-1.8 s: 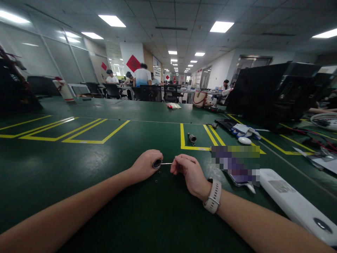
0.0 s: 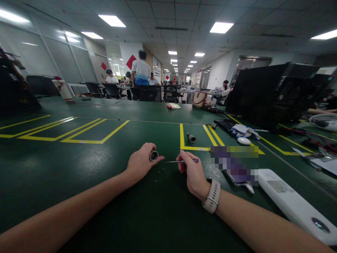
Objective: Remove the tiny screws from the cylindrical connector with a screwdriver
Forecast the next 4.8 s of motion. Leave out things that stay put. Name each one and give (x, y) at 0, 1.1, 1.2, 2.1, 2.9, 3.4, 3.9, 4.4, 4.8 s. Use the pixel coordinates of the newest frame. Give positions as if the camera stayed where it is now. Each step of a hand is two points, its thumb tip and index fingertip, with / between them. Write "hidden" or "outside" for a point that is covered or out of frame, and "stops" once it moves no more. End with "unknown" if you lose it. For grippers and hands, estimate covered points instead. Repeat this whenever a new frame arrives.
purple-handled screwdriver: (186, 161) (183, 165) (182, 168) (173, 169) (182, 165) (182, 164) (183, 166) stops
right hand: (181, 150)/(177, 160) (170, 161)/(173, 173) (169, 162)/(172, 174) (164, 169)/(157, 163) (169, 161)/(165, 166) (170, 161)/(168, 169) (171, 159)/(169, 168) stops

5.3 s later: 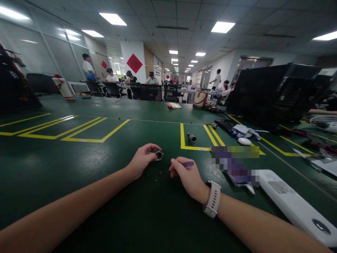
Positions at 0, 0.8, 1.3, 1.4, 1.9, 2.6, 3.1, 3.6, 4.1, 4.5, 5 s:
purple-handled screwdriver: (185, 165) (187, 163) (188, 163) (187, 164) (180, 161) (179, 167) (174, 169) (173, 170) (172, 170) (175, 170) (175, 170)
right hand: (171, 160)/(170, 172) (173, 157)/(175, 169) (173, 158)/(175, 171) (172, 159)/(174, 171) (168, 159)/(170, 172) (169, 163)/(163, 162) (165, 166)/(160, 162) stops

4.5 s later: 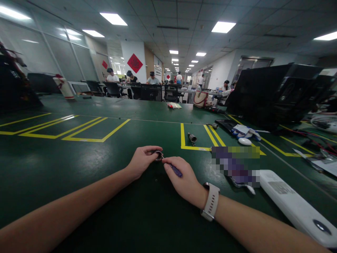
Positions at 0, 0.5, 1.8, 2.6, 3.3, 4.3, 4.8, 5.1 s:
cylindrical metal connector: (158, 156) (158, 155) (159, 153) (160, 154) (158, 156) (145, 133) (146, 135) (143, 134)
purple-handled screwdriver: (175, 169) (176, 169) (182, 165) (180, 168) (177, 169) stops
left hand: (162, 154)/(163, 150) (161, 154)/(163, 149) (161, 156)/(159, 146) (160, 155)/(161, 147) (160, 155)/(164, 149) (147, 135)/(149, 132) (145, 130)/(143, 127) unknown
right hand: (165, 166)/(159, 162) (166, 165)/(159, 161) (170, 158)/(167, 174) (169, 161)/(163, 162) (167, 163)/(160, 161) (167, 164)/(161, 167) (165, 165)/(161, 168) (165, 165)/(160, 169)

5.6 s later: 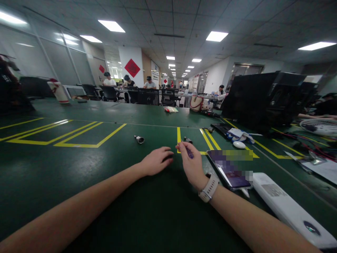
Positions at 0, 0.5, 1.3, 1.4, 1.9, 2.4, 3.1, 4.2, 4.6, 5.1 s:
cylindrical metal connector: (188, 141) (186, 138) (177, 162) (175, 167) (164, 200) (148, 172) (146, 175) (147, 179) (145, 181) (145, 181)
purple-handled screwdriver: (187, 152) (183, 139) (167, 188) (165, 196) (179, 168) (182, 172) (179, 176) (174, 198) (171, 204) (171, 198)
left hand: (171, 159)/(172, 154) (179, 181)/(178, 162) (165, 213)/(169, 210) (163, 219)/(166, 216) (163, 212)/(165, 198) (150, 182)/(151, 173) (150, 182)/(154, 166) (151, 184)/(154, 169) (151, 179)/(154, 173) (151, 179)/(155, 172)
right hand: (180, 146)/(176, 146) (181, 136)/(182, 134) (162, 200)/(154, 192) (159, 208)/(150, 198) (171, 168)/(167, 164) (170, 172)/(173, 179) (167, 178)/(169, 187) (161, 196)/(155, 198) (157, 201)/(151, 202) (156, 195)/(153, 199)

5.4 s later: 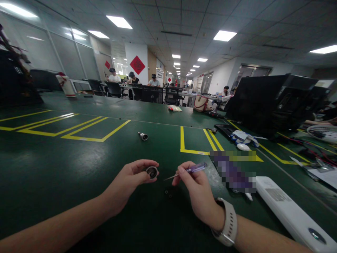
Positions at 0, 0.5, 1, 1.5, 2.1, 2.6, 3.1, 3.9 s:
cylindrical metal connector: (151, 172) (152, 174) (154, 172) (155, 172) (156, 175) (155, 176) (153, 179) (151, 170)
purple-handled screwdriver: (191, 170) (187, 170) (183, 175) (193, 188) (193, 195) (186, 204) (176, 214) (192, 168)
left hand: (155, 174)/(159, 165) (156, 174)/(158, 168) (158, 176)/(159, 165) (159, 175)/(159, 165) (159, 178)/(161, 166) (159, 180)/(161, 168) (158, 181)/(160, 171) (157, 175)/(157, 163)
right hand: (178, 167)/(177, 175) (176, 168)/(177, 177) (170, 176)/(171, 186) (177, 182)/(174, 187) (176, 189)/(172, 193) (171, 197)/(167, 197) (166, 205)/(158, 205) (181, 168)/(181, 176)

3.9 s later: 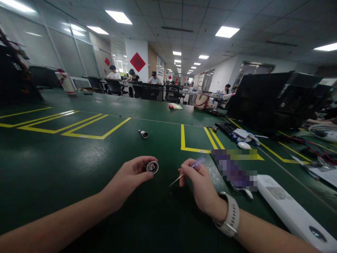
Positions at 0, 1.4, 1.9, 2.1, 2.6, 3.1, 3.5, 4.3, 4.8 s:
cylindrical metal connector: (152, 167) (156, 173) (153, 177) (153, 177) (157, 164) (160, 153) (162, 161) (160, 157) (159, 157)
purple-handled screwdriver: (193, 166) (186, 190) (180, 203) (178, 202) (189, 169) (189, 164) (186, 172) (183, 169) (176, 162)
left hand: (158, 173)/(158, 161) (161, 174)/(164, 166) (157, 175)/(161, 171) (157, 175)/(161, 170) (158, 170)/(163, 157) (167, 158)/(165, 154) (167, 162)/(165, 163) (167, 157)/(163, 160) (168, 160)/(163, 160)
right hand: (181, 166)/(182, 174) (171, 183)/(166, 184) (167, 196)/(160, 195) (166, 194)/(159, 194) (174, 165)/(173, 168) (179, 162)/(176, 159) (175, 166)/(168, 166) (174, 167)/(168, 165) (178, 164)/(171, 163)

